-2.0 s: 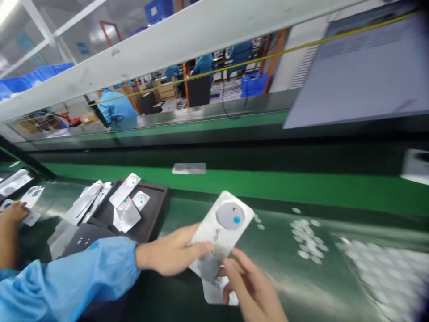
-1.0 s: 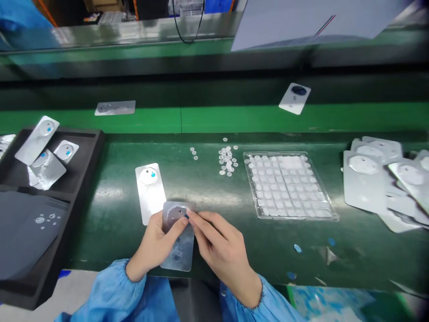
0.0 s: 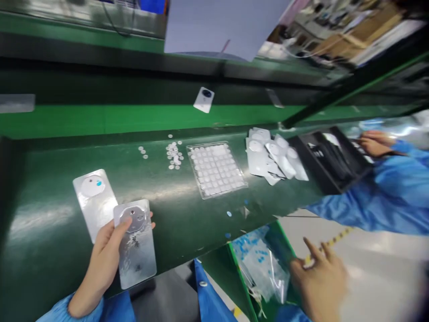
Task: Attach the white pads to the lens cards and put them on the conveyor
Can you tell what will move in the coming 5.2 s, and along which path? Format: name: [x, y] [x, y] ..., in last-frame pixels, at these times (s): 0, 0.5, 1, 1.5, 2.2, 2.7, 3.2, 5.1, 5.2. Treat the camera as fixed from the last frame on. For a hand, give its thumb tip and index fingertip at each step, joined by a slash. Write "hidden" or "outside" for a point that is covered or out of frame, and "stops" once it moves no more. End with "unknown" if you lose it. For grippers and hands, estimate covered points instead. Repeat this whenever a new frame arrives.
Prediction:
silver lens card: [135, 243] [138, 243] [135, 242] [140, 241] [135, 248] [137, 247] [135, 249] outside outside
white lens card with black camera ring: [204, 99] [204, 99] [204, 99] [204, 99] [204, 99] [204, 99] [204, 99] [133, 102] [133, 112]
small round white pad: hidden hidden hidden hidden [152, 234] [147, 230] [142, 226] hidden hidden
left hand: [134, 215]/[143, 212] [136, 214]/[141, 211] [131, 214]/[136, 205] [133, 221]/[139, 209] [153, 237]/[156, 230] [155, 238]/[146, 211] [150, 237]/[110, 199] [138, 93]/[127, 84] unknown

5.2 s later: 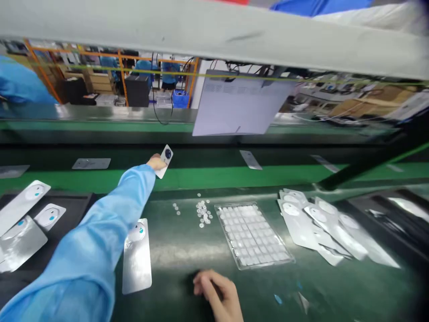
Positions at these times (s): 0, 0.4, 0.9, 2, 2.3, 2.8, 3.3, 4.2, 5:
white lens card with black camera ring: [170, 170] [183, 265] [175, 298] [160, 291] [159, 291] [157, 291] [157, 294] [157, 301] [158, 292]
right hand: [202, 273]/[193, 284] [194, 276]/[185, 288] [199, 281]/[192, 276] [182, 276]/[173, 273] [183, 277]/[173, 275] [182, 272]/[170, 266] [177, 270]/[172, 270] [181, 272]/[175, 276] unknown

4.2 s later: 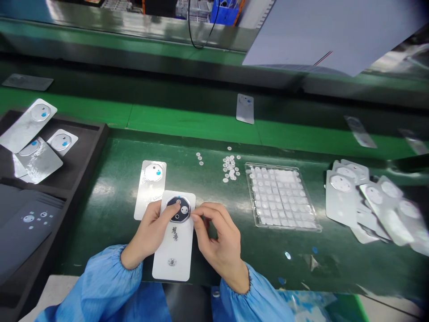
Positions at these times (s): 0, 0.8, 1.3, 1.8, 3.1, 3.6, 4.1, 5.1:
white lens card with black camera ring: [174, 235] [173, 229] [134, 233] [138, 233] [149, 231] [151, 231] [153, 229] [176, 237]
small round white pad: hidden hidden hidden hidden hidden [195, 272] [194, 274] [196, 231]
left hand: [182, 202]/[179, 217] [181, 199]/[185, 203] [137, 200]/[136, 188] [138, 201]/[140, 189] [159, 206]/[154, 189] [163, 205]/[158, 195] [155, 199]/[158, 201] [185, 231]/[190, 223]

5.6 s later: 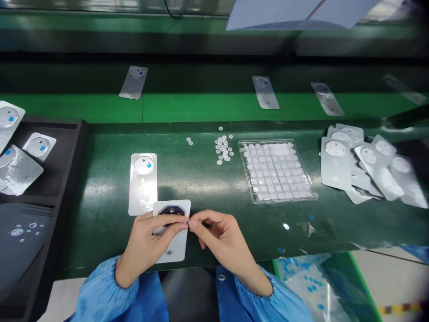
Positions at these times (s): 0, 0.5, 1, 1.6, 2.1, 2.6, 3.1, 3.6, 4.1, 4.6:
white lens card with black camera ring: [170, 232] [174, 227] [173, 227] [173, 227] [176, 232] [179, 234] [150, 233] [61, 76] [69, 96] [69, 96]
silver lens card: [133, 82] [133, 82] [133, 82] [133, 82] [133, 82] [133, 82] [133, 82] [7, 74] [75, 147] [148, 225]
small round white pad: [188, 222] [182, 212] [178, 209] [177, 209] [174, 212] [174, 209] hidden hidden hidden hidden
left hand: [185, 223]/[188, 220] [182, 222]/[167, 200] [180, 220]/[149, 180] [180, 221]/[151, 181] [177, 213]/[176, 220] [169, 205]/[174, 214] [153, 199]/[155, 206] [40, 44]/[40, 49] unknown
right hand: [188, 222]/[186, 228] [186, 212]/[182, 219] [183, 210]/[180, 216] [182, 211]/[180, 219] [180, 212]/[179, 214] [179, 210]/[177, 209] [163, 233]/[164, 236] [99, 80]/[110, 91] [154, 124]/[155, 132] [163, 235]/[175, 249]

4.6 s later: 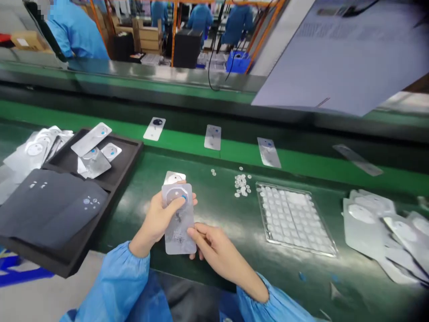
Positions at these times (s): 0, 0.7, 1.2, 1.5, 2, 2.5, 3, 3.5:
silver lens card: [179, 219] [187, 262] [188, 266] [183, 256] stops
left hand: [187, 197]/[184, 183] [190, 214]/[199, 210] [191, 209]/[196, 208] [194, 210]/[194, 207] [201, 217]/[194, 208] [204, 220]/[197, 208] [203, 216]/[198, 208] [207, 220]/[197, 208]
right hand: [188, 230]/[193, 249] [204, 224]/[198, 220] [287, 253]/[289, 257] unknown

